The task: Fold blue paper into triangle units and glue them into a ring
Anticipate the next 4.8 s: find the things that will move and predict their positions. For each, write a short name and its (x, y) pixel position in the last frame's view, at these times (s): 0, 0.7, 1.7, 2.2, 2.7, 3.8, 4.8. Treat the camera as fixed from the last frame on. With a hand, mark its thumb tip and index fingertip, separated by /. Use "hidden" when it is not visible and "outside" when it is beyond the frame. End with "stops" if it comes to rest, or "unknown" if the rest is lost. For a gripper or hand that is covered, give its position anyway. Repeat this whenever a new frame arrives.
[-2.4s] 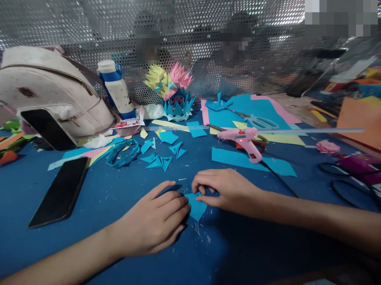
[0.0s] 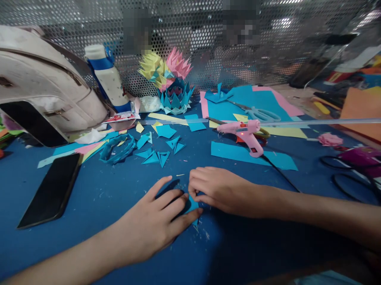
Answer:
left hand: (184, 223)/(203, 209) (183, 223)/(202, 206) (179, 222)/(201, 207) (178, 228)/(201, 209) (186, 227)/(201, 200) (182, 224)/(195, 210) (182, 218)/(192, 206)
right hand: (193, 199)/(194, 198) (195, 199)/(196, 198) (196, 197)/(198, 198) (196, 196)/(195, 196) (197, 184)/(195, 188) (192, 199)/(191, 196) (194, 212)/(197, 199)

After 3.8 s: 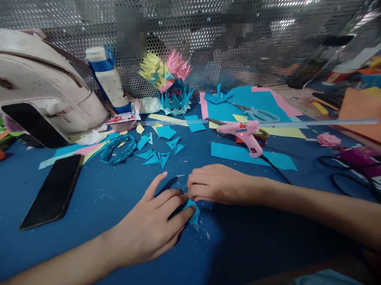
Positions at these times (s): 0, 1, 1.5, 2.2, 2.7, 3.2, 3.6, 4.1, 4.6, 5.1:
small folded blue paper: (193, 212) (192, 210) (195, 207) stops
left hand: (183, 224)/(195, 210) (183, 218)/(192, 206) (185, 218)/(194, 205) (184, 218)/(193, 206) (183, 219)/(192, 207) (183, 220)/(190, 206) (185, 220)/(194, 201) (183, 217)/(192, 207) (182, 214)/(187, 208) (182, 210)/(190, 201)
right hand: (192, 199)/(192, 196) (195, 212)/(198, 199) (201, 195)/(192, 193) (199, 194)/(200, 195) (193, 192)/(198, 196) (196, 198)/(199, 199) (205, 198)/(207, 199) (198, 191)/(202, 194) (195, 193)/(192, 191) (198, 200)/(192, 191)

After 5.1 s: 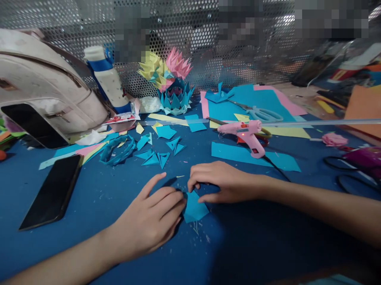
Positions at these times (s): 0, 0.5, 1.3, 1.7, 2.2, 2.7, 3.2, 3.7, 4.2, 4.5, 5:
small folded blue paper: (195, 207) (196, 208) (192, 207) (190, 205) (191, 205) (191, 206) (188, 205) (189, 210) (189, 214) stops
left hand: (180, 213)/(189, 203) (182, 219)/(193, 208) (192, 243)/(198, 215) (192, 244)/(197, 214) (193, 246)/(198, 215) (195, 251)/(198, 218) (194, 257)/(199, 225) (186, 243)/(194, 229) (179, 210)/(188, 203) (178, 204)/(183, 201) (182, 219)/(189, 217)
right hand: (197, 202)/(192, 193) (195, 196)/(194, 196) (198, 209)/(201, 211) (194, 207)/(196, 207) (194, 207)/(197, 208) (197, 203)/(196, 206) (208, 212)/(201, 211) (195, 195)/(196, 197) (195, 204)/(193, 204) (195, 205)/(194, 206) (197, 210)/(194, 208)

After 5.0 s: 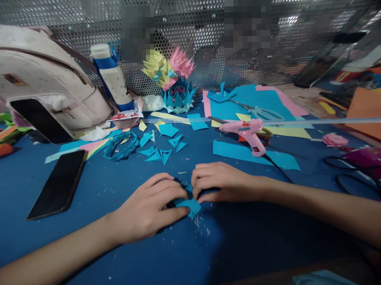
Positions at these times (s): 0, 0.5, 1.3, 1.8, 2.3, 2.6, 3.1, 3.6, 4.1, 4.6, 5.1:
small folded blue paper: (190, 207) (191, 203) (191, 201) (199, 209) (200, 203) (200, 203) (201, 203) (201, 203) (201, 204) (198, 204) (201, 205)
left hand: (185, 211)/(191, 210) (189, 219)/(193, 218) (180, 201)/(183, 203) (184, 205)/(188, 204) (196, 244)/(193, 213) (193, 239)/(193, 208) (192, 235)/(191, 206) (192, 235)/(190, 207) (195, 241)/(190, 209) (177, 202)/(193, 198) (183, 220)/(196, 208)
right hand: (198, 204)/(196, 202) (201, 209)/(199, 208) (199, 206)/(197, 202) (195, 195)/(189, 192) (196, 191)/(196, 191) (197, 190)/(198, 191) (197, 190)/(198, 193) (199, 188)/(205, 192) (201, 192)/(205, 193) (205, 192)/(210, 193) (206, 198)/(211, 198)

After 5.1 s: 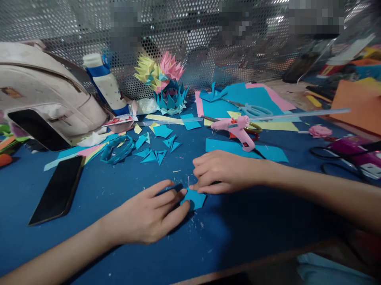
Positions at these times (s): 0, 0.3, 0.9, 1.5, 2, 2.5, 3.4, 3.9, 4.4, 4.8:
small folded blue paper: (194, 199) (193, 201) (195, 200) (191, 198) (192, 198) (191, 199) (189, 201) (189, 194) (180, 190) (185, 187)
left hand: (177, 215)/(189, 202) (175, 210)/(186, 203) (174, 209)/(188, 201) (175, 212)/(196, 207) (177, 212)/(201, 205) (174, 206)/(189, 200) (173, 206)/(187, 199) (174, 205)/(185, 201) (174, 215)/(184, 209) (176, 217)/(188, 210)
right hand: (198, 193)/(204, 193) (195, 202)/(195, 197) (205, 213)/(199, 202) (201, 201)/(203, 199) (201, 198)/(203, 197) (200, 211)/(200, 208) (198, 216)/(200, 216) (196, 211)/(202, 209) (198, 194)/(194, 194) (190, 178)/(191, 180)

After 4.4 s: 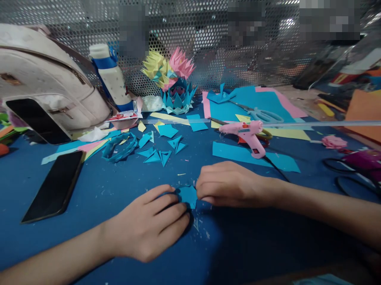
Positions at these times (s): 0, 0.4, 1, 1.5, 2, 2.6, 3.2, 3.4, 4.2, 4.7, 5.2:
small folded blue paper: (187, 196) (191, 193) (195, 198) (191, 203) (190, 204) (188, 202) stops
left hand: (181, 226)/(190, 218) (183, 228)/(195, 220) (180, 213)/(191, 203) (178, 217)/(195, 206) (177, 215)/(196, 207) (179, 213)/(193, 205) (178, 213)/(196, 203) (178, 213)/(196, 204) (174, 212)/(196, 203) (176, 209)/(196, 204) (174, 212)/(196, 205)
right hand: (207, 203)/(201, 201) (196, 184)/(197, 185) (197, 183)/(191, 184) (202, 205)/(195, 201) (199, 201)/(195, 200) (189, 194)/(194, 196) (189, 195)/(193, 195) (190, 195)/(192, 195) (195, 194)/(190, 191) (190, 193)/(192, 195) (189, 195)/(191, 196)

